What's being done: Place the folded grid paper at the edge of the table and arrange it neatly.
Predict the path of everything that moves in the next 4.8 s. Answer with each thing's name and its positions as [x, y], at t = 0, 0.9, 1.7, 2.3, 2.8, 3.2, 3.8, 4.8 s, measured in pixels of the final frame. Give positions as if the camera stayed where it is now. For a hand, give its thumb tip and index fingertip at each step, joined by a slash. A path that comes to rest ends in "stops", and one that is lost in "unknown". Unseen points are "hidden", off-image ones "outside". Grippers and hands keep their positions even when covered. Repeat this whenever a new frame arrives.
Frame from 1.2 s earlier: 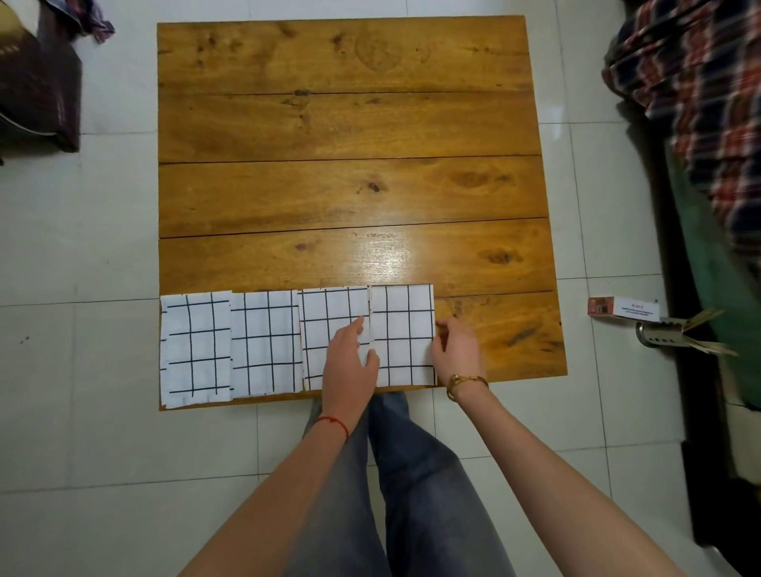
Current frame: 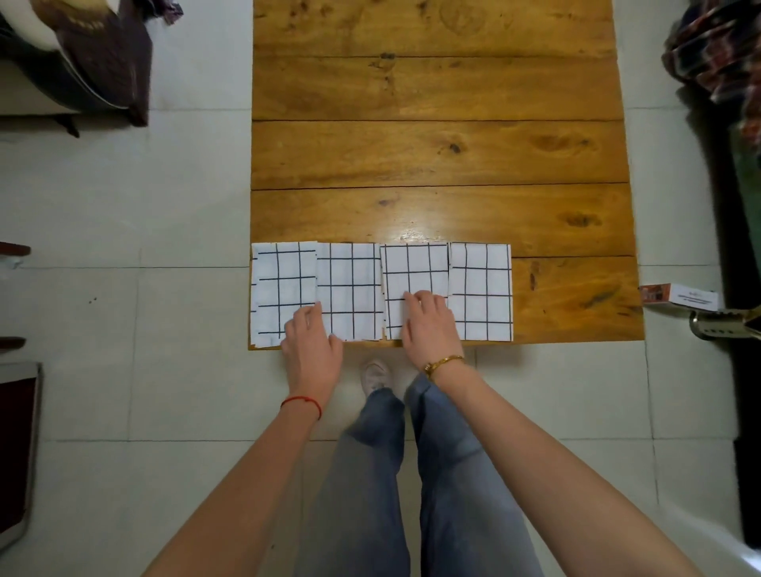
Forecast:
left hand: [329, 332]/[314, 303] [264, 334]/[248, 301] [274, 330]/[264, 293] [319, 330]/[309, 294] [383, 335]/[378, 296] [392, 338]/[390, 298] [456, 339]/[454, 302] [401, 333]/[389, 296]
right hand: [408, 320]/[409, 291] [351, 318]/[350, 287] [351, 314]/[349, 284] [381, 317]/[382, 290] [444, 320]/[447, 294] [457, 317]/[457, 290] [510, 323]/[514, 293] [519, 317]/[520, 294]

